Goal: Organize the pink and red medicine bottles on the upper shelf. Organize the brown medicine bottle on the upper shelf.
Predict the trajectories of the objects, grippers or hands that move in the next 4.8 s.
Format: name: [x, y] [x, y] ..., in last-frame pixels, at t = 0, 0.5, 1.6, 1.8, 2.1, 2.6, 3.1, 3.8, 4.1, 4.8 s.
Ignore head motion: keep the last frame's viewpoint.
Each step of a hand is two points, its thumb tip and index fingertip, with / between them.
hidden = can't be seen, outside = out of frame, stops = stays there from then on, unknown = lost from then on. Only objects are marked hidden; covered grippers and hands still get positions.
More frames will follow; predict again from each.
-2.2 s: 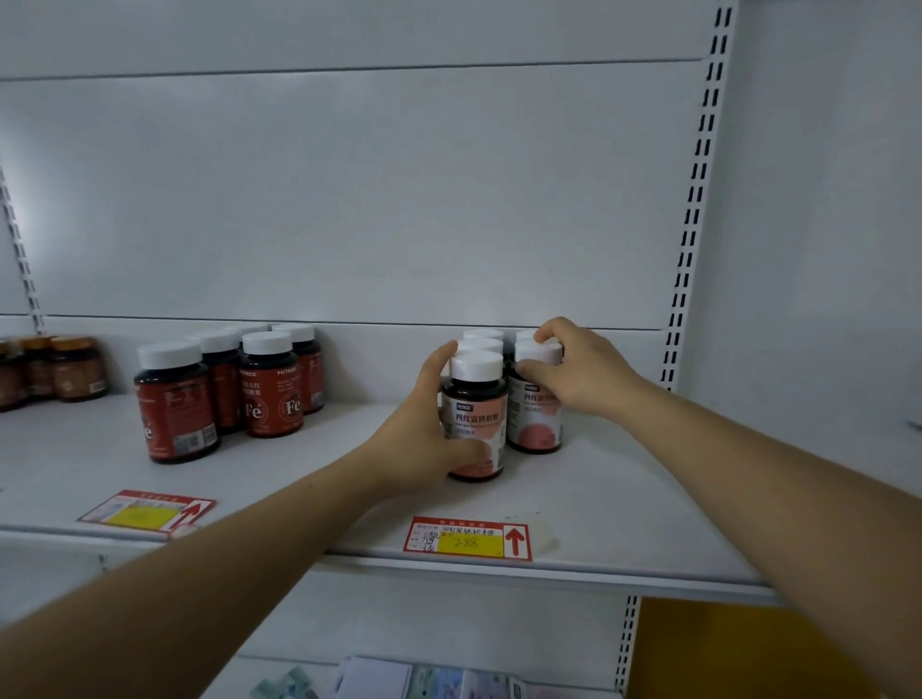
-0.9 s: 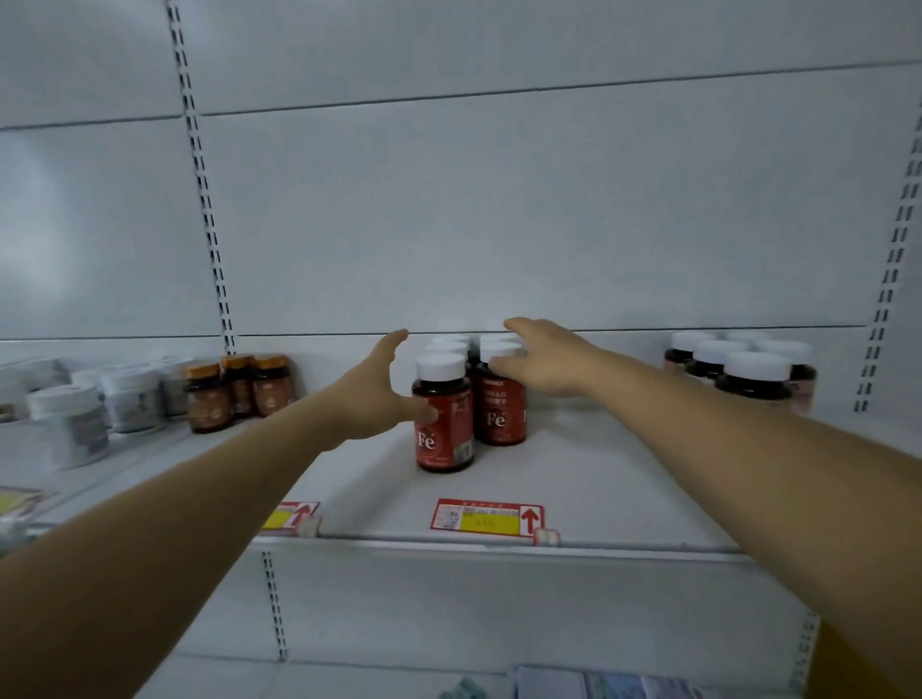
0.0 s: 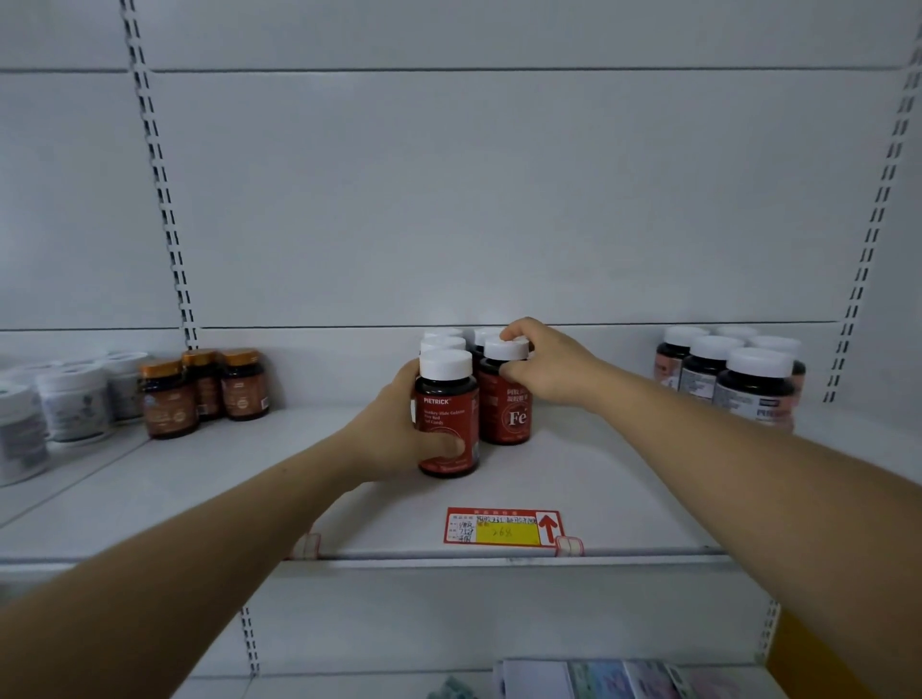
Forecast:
red Fe bottle with white cap: [447, 414] [444, 413] [459, 391] stops
red Fe bottle with white cap: [506, 393] [503, 392] [504, 371] stops
brown bottle with orange cap: [169, 399] [169, 399] [169, 399] [169, 399] [169, 399] [173, 391] [202, 397] [297, 395] stops
brown bottle with orange cap: [244, 385] [244, 385] [244, 385] [244, 385] [244, 385] [244, 385] [241, 384] [337, 384] [338, 383] [347, 384]
left hand: [459, 441]/[443, 361] [451, 447]/[441, 358] [415, 368]/[389, 334] [307, 430]/[288, 381] [125, 455]/[129, 405] [152, 424]/[143, 378] [186, 407]/[185, 359] [292, 413]/[288, 352] [278, 416]/[285, 355] [299, 418]/[305, 351]
right hand: [503, 368]/[501, 341] [492, 367]/[498, 335] [442, 297]/[451, 282] [338, 312]/[355, 288] [215, 385]/[244, 354] [213, 386]/[254, 345] [230, 378]/[242, 349] [332, 366]/[339, 346] [346, 362]/[336, 345] [350, 366]/[349, 342]

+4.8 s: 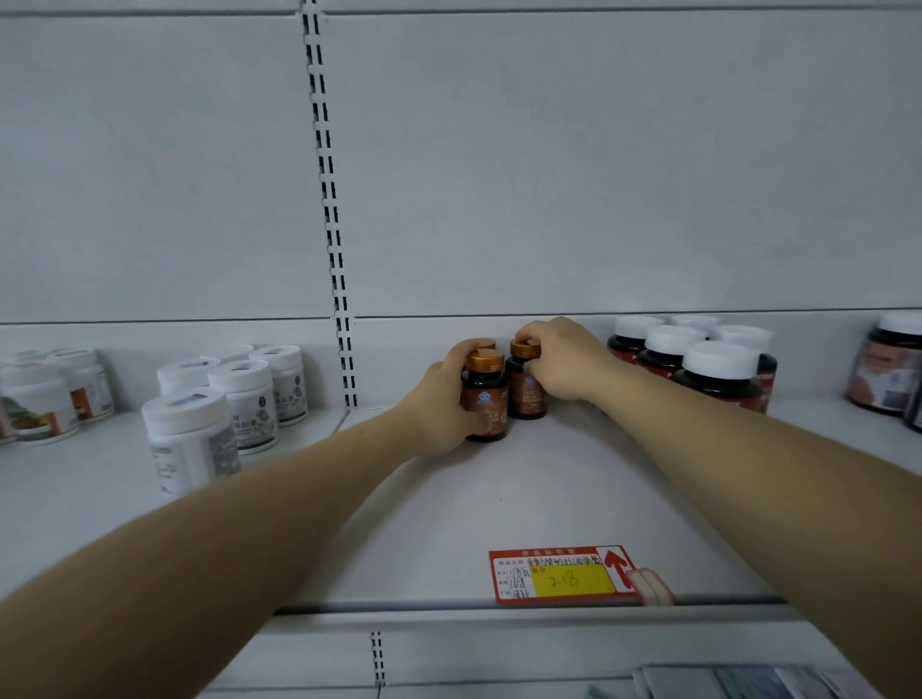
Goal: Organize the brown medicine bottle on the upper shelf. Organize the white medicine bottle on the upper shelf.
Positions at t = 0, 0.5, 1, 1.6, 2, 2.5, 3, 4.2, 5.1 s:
wide white bottle with blue logo: [192, 438] [192, 438] [192, 438] [192, 438] [179, 444] [148, 434] [164, 430] [161, 429] [178, 427]
wide white bottle with blue logo: [246, 405] [246, 405] [246, 405] [246, 405] [247, 379] [236, 409] [250, 408] [253, 403] [260, 404]
left hand: [499, 420]/[492, 343] [498, 422]/[487, 345] [414, 350]/[398, 297] [148, 375]/[170, 346] [174, 463]/[187, 381] [146, 453]/[153, 381] [169, 465]/[169, 369] [169, 462]/[171, 365] [192, 466]/[188, 368]
right hand: [527, 360]/[516, 333] [523, 359]/[513, 353] [442, 294]/[451, 270] [245, 361]/[262, 340] [249, 381]/[260, 368] [234, 386]/[250, 372] [244, 382]/[262, 360] [235, 391]/[256, 356] [240, 395]/[263, 356]

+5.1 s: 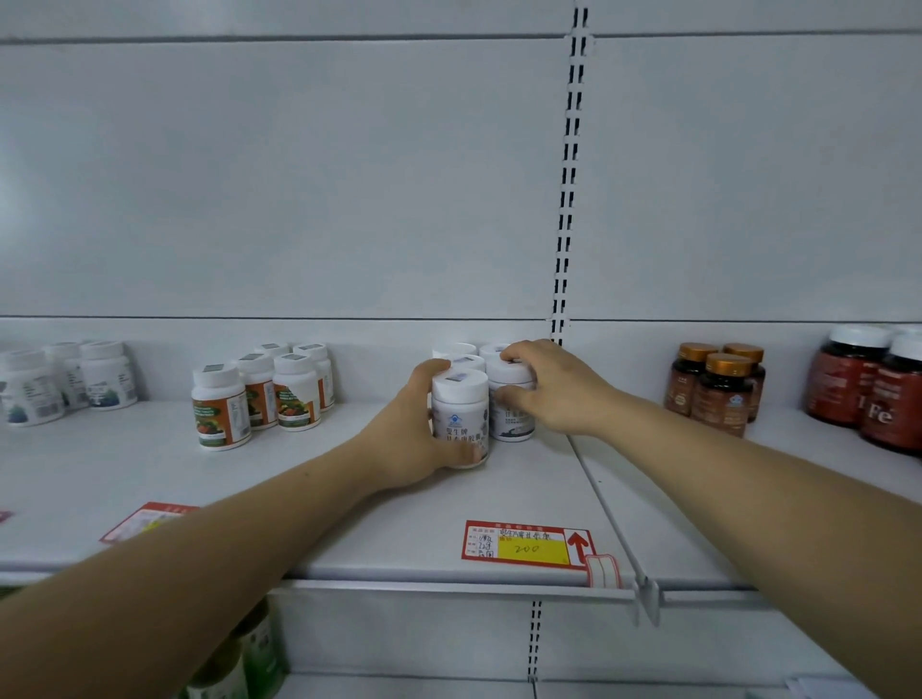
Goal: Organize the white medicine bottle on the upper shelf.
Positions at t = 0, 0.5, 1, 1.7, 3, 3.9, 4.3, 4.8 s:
wide white bottle with blue logo: [461, 418] [457, 419] [453, 417] [475, 398] stops
white bottle with orange and green label: [220, 406] [220, 406] [220, 406] hidden [257, 407] [253, 408] [274, 390] [274, 390]
left hand: [478, 455]/[452, 364] [476, 453]/[454, 364] [476, 434]/[443, 345] [328, 412]/[314, 354] [249, 428]/[253, 361] [243, 410]/[249, 349] [110, 406]/[122, 352] outside
right hand: [493, 390]/[499, 355] [491, 395]/[494, 354] [510, 349]/[509, 322] [376, 336]/[385, 309] [289, 383]/[297, 353] [272, 372]/[299, 337] [180, 337]/[209, 301] [64, 387]/[109, 344]

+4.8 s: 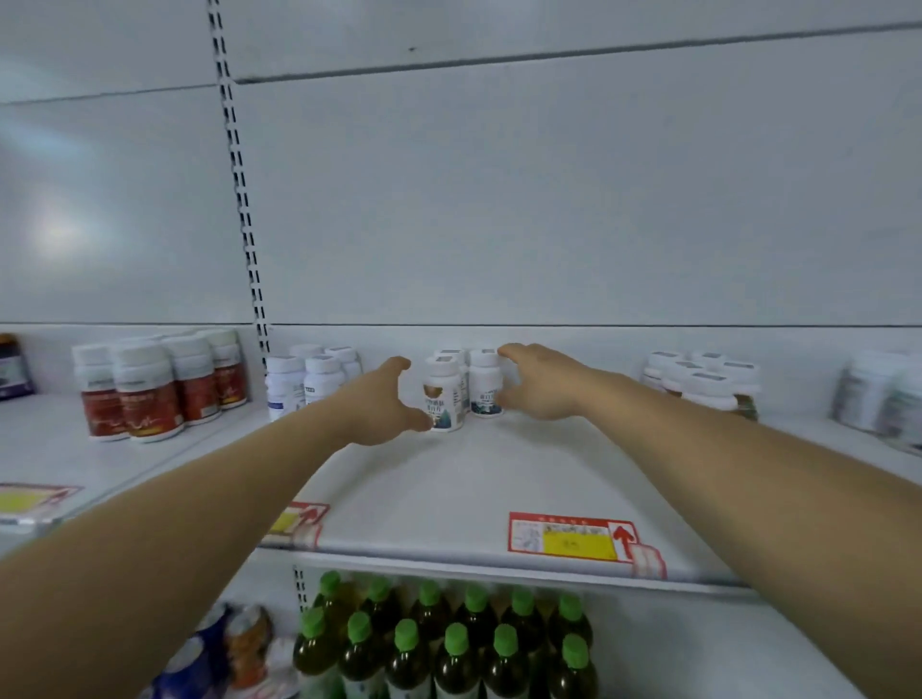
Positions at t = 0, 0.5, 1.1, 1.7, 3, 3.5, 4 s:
small white bottle with gold and teal label: [442, 393] [444, 392] [497, 393] [501, 395] [505, 386] stops
small white bottle with gold and teal label: [486, 382] [487, 383] [536, 386] [536, 384] [530, 363] stops
white bottle with blue stripe: [285, 388] [285, 388] [285, 388] [285, 388] [289, 392] [289, 393] [310, 393]
left hand: [433, 420]/[408, 358] [450, 421]/[447, 366] [508, 424]/[495, 372] [511, 421]/[493, 375] [279, 406]/[286, 362] [291, 419]/[302, 354] [313, 413]/[317, 354]
right hand: [490, 395]/[497, 352] [487, 382]/[485, 345] [530, 377]/[534, 351] [533, 381]/[529, 350] [321, 387]/[328, 353] [316, 390]/[340, 339] [340, 386]/[350, 350]

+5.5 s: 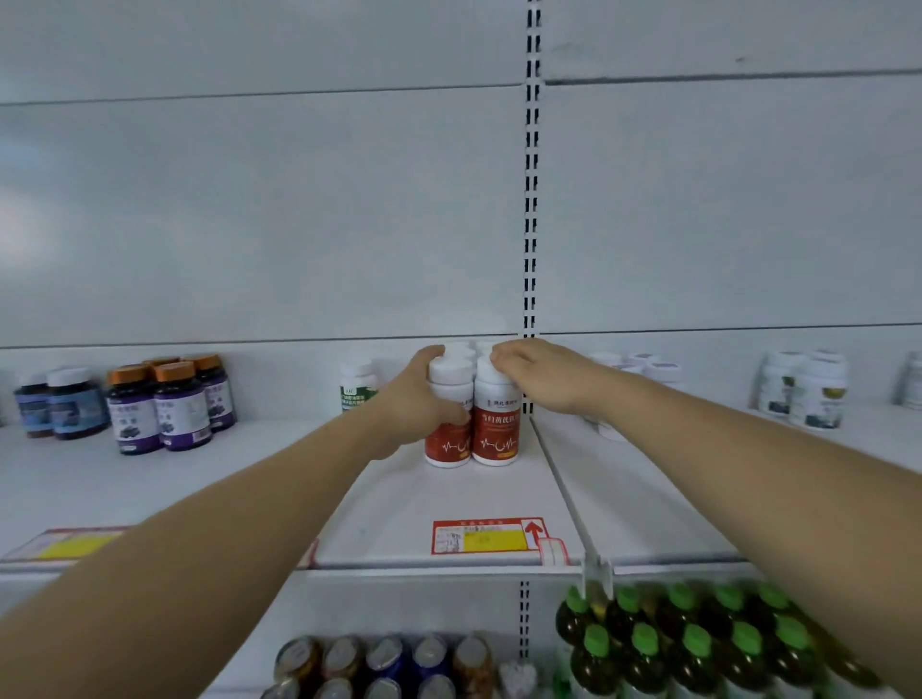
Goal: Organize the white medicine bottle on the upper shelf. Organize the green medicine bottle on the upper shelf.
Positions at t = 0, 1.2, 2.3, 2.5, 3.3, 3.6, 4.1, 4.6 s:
left hand: [468, 418]/[446, 348] [470, 430]/[465, 361] [461, 431]/[442, 346] [460, 421]/[440, 339] [314, 447]/[309, 402] [320, 464]/[325, 436] [317, 463]/[321, 434] [172, 422]/[192, 375]
right hand: [494, 350]/[504, 385] [481, 367]/[485, 345] [476, 381]/[485, 373] [478, 370]/[483, 338] [326, 366]/[341, 321] [344, 408]/[359, 353] [355, 387]/[359, 362] [225, 369]/[254, 323]

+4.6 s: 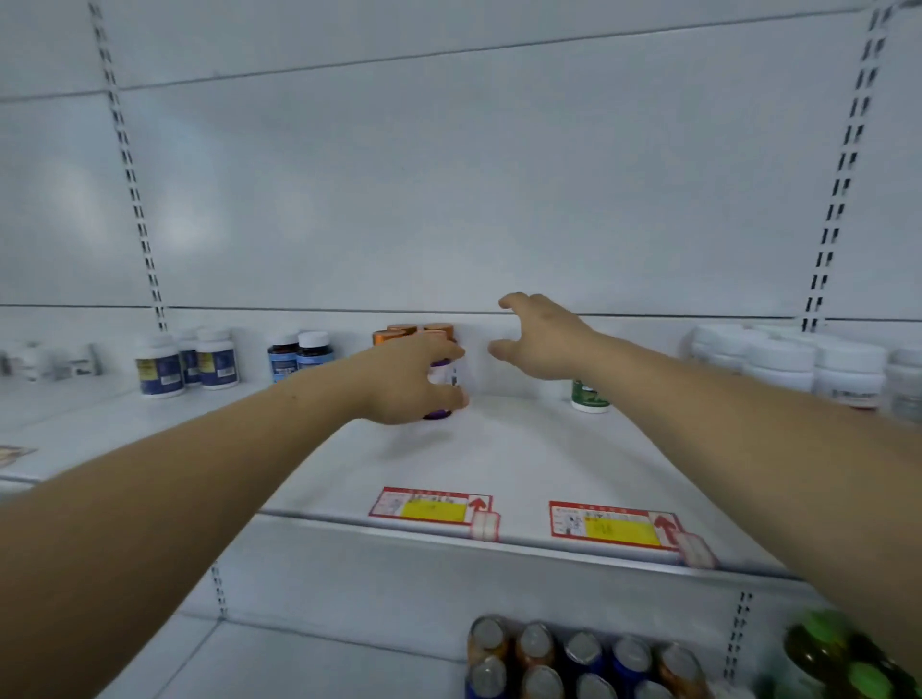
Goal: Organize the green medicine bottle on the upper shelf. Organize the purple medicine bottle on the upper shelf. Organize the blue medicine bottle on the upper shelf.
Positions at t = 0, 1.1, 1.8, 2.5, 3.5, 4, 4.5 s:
purple bottle with orange cap: [389, 339] [393, 373] [411, 372] [413, 372] [357, 343] stops
purple bottle with orange cap: [439, 376] [426, 374] [445, 374] [444, 371] [367, 346] stops
blue-label bottle with white cap: [314, 352] [314, 352] [314, 352] [314, 352] [309, 362] [308, 361] [303, 372]
left hand: [470, 390]/[465, 343] [394, 391]/[406, 325] [420, 393]/[422, 340] [420, 389]/[408, 329] [288, 382]/[285, 348] [291, 379]/[285, 345] [171, 360]/[178, 336]
right hand: [486, 339]/[501, 294] [428, 370]/[415, 337] [463, 368]/[442, 325] [441, 357]/[453, 312] [310, 366]/[325, 332] [316, 365]/[325, 326] [220, 332]/[246, 294]

